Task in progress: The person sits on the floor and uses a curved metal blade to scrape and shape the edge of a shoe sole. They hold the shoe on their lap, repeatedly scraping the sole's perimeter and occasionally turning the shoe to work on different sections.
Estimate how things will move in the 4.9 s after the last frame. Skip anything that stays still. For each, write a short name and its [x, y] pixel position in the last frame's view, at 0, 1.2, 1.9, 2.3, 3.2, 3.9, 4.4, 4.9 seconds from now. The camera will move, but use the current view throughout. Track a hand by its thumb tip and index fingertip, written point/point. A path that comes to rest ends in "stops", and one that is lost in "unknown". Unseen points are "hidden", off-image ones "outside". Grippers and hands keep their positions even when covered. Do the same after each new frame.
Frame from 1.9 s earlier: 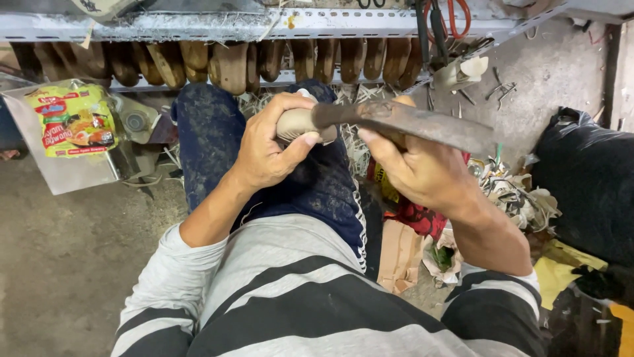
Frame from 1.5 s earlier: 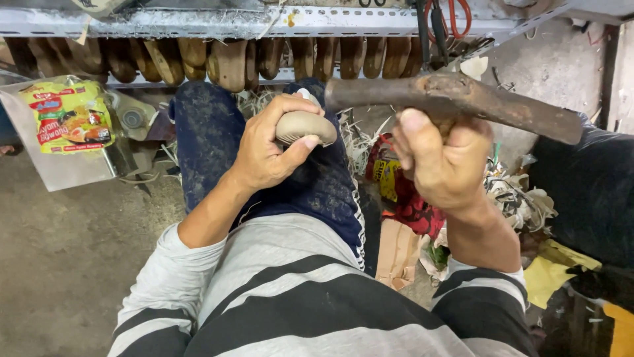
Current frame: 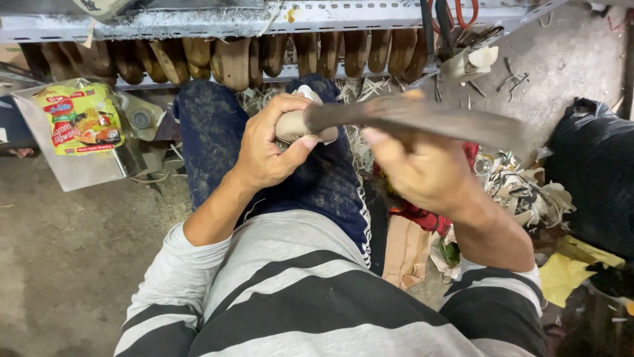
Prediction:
white, beige and blue shoe on a wooden last: [297, 119] [289, 118] [276, 140] [273, 141] [270, 142] [271, 143] [309, 134] [316, 143]
cobbler's hammer with curved metal head and wooden handle: [411, 121] [415, 126] [403, 140] [398, 138] [378, 142] [395, 114] [403, 126] [455, 147]
left hand: [313, 139]/[309, 108] [292, 136]/[290, 108] [338, 146]/[321, 129] [333, 143]/[316, 130] [332, 143]/[315, 129] [334, 146]/[316, 130] [333, 156]/[335, 117] [347, 169]/[347, 135]
right hand: [372, 129]/[360, 119] [397, 127]/[385, 168] [387, 143]/[383, 157] [350, 144]/[356, 153] [356, 140]/[360, 147] [380, 116]/[384, 138] [390, 124]/[397, 150] [423, 151]/[423, 190]

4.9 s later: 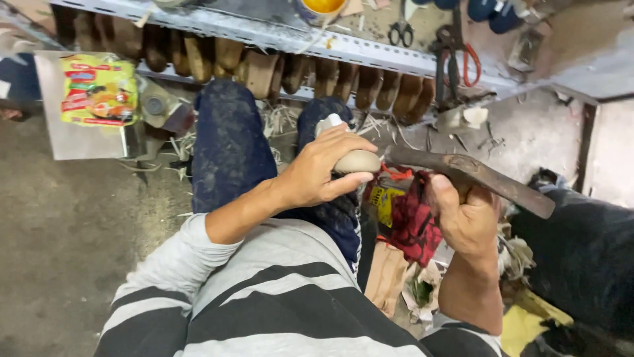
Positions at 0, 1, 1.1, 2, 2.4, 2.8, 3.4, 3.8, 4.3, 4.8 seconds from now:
white, beige and blue shoe on a wooden last: [347, 152] [339, 152] [347, 153] [329, 144] [324, 141] [301, 143] [297, 148] [292, 149] stops
cobbler's hammer with curved metal head and wooden handle: [464, 177] [421, 185] [451, 175] [418, 164] [443, 154] [416, 153] [398, 162] [412, 167] [396, 171] [399, 166]
left hand: [371, 179]/[375, 149] [365, 181]/[372, 155] [367, 183]/[368, 150] [342, 167]/[349, 141] [327, 159]/[334, 136] [341, 161]/[331, 132] [350, 163]/[336, 145] [347, 161]/[333, 144] stops
right hand: [436, 176]/[430, 211] [395, 187]/[401, 182] [412, 180]/[412, 169] [390, 170]/[384, 157] [418, 151]/[406, 182] [407, 154]/[403, 178] [383, 162]/[382, 187] [390, 160]/[389, 168] [374, 167]/[378, 164] [376, 162]/[378, 165]

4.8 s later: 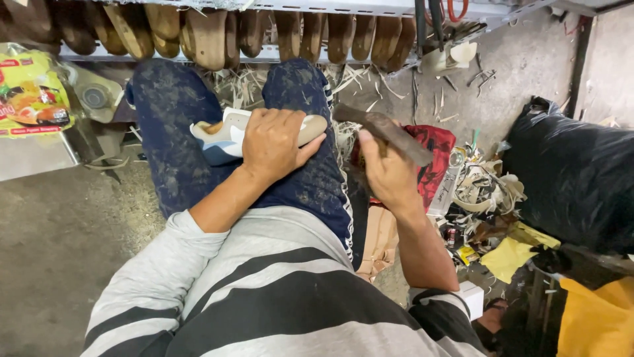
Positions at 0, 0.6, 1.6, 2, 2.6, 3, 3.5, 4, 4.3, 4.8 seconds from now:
white, beige and blue shoe on a wooden last: [258, 134] [260, 137] [269, 156] [243, 115] [245, 114] [246, 112] [243, 114] [238, 119] [235, 116] [234, 110]
cobbler's hammer with curved metal head and wooden handle: [382, 134] [362, 140] [379, 141] [379, 135] [338, 116] [362, 107] [346, 180] [336, 191] stops
left hand: [324, 135]/[303, 119] [326, 140]/[305, 119] [275, 178]/[265, 142] [265, 137]/[241, 102] [276, 130]/[246, 99] [276, 131]/[246, 100] [273, 171]/[259, 143] [204, 103]/[245, 89] [207, 99]/[241, 91] [192, 97]/[232, 86]
right hand: [356, 134]/[359, 135] [335, 141]/[350, 147] [371, 132]/[366, 139] [368, 130]/[367, 140] [321, 116]/[329, 114] [334, 105]/[338, 110] [338, 175]/[332, 186] [351, 178]/[367, 185] [305, 107]/[306, 98] [270, 140]/[270, 136]

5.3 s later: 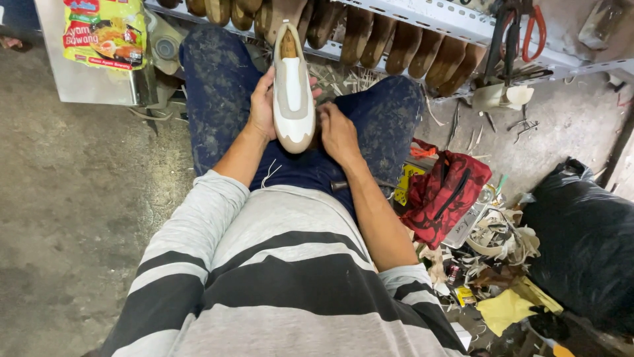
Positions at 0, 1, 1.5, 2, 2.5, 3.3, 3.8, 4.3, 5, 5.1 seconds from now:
white, beige and blue shoe on a wooden last: [292, 89] [296, 92] [312, 77] [337, 63] [343, 56] [343, 60] stops
left hand: [272, 69]/[308, 71] [279, 72]/[310, 72] [264, 66]/[279, 55] [280, 56]/[290, 33] [298, 65]/[300, 34] [262, 44]/[302, 31] [265, 45]/[303, 32] [266, 45]/[302, 31] [298, 66]/[303, 36] [299, 65]/[304, 35]
right hand: [324, 114]/[319, 110] [296, 134]/[311, 109] [363, 98]/[353, 90] [418, 56]/[385, 61] [424, 58]/[398, 82] [427, 67]/[395, 72] stops

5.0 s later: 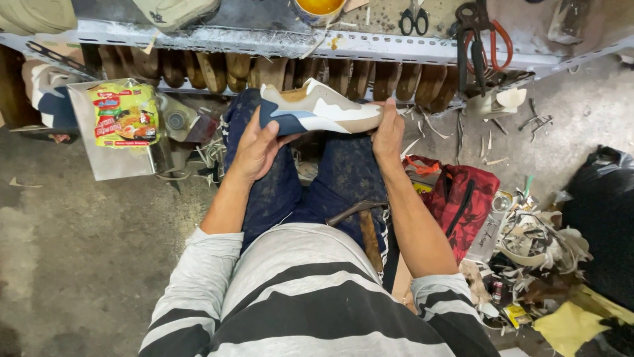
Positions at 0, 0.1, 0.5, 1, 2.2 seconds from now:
white, beige and blue shoe on a wooden last: [318, 110] [318, 110] [316, 111] [315, 110] [309, 144]
cobbler's hammer with curved metal head and wooden handle: [366, 219] [366, 219] [366, 219] [366, 219] [395, 211]
left hand: [273, 123]/[275, 96] [273, 121]/[276, 96] [271, 122]/[276, 97] [271, 122]/[277, 98] [326, 162]/[310, 132]
right hand: [394, 100]/[366, 107] [394, 102]/[367, 108] [394, 103]/[367, 108] [395, 103]/[367, 107] [375, 213]/[386, 222]

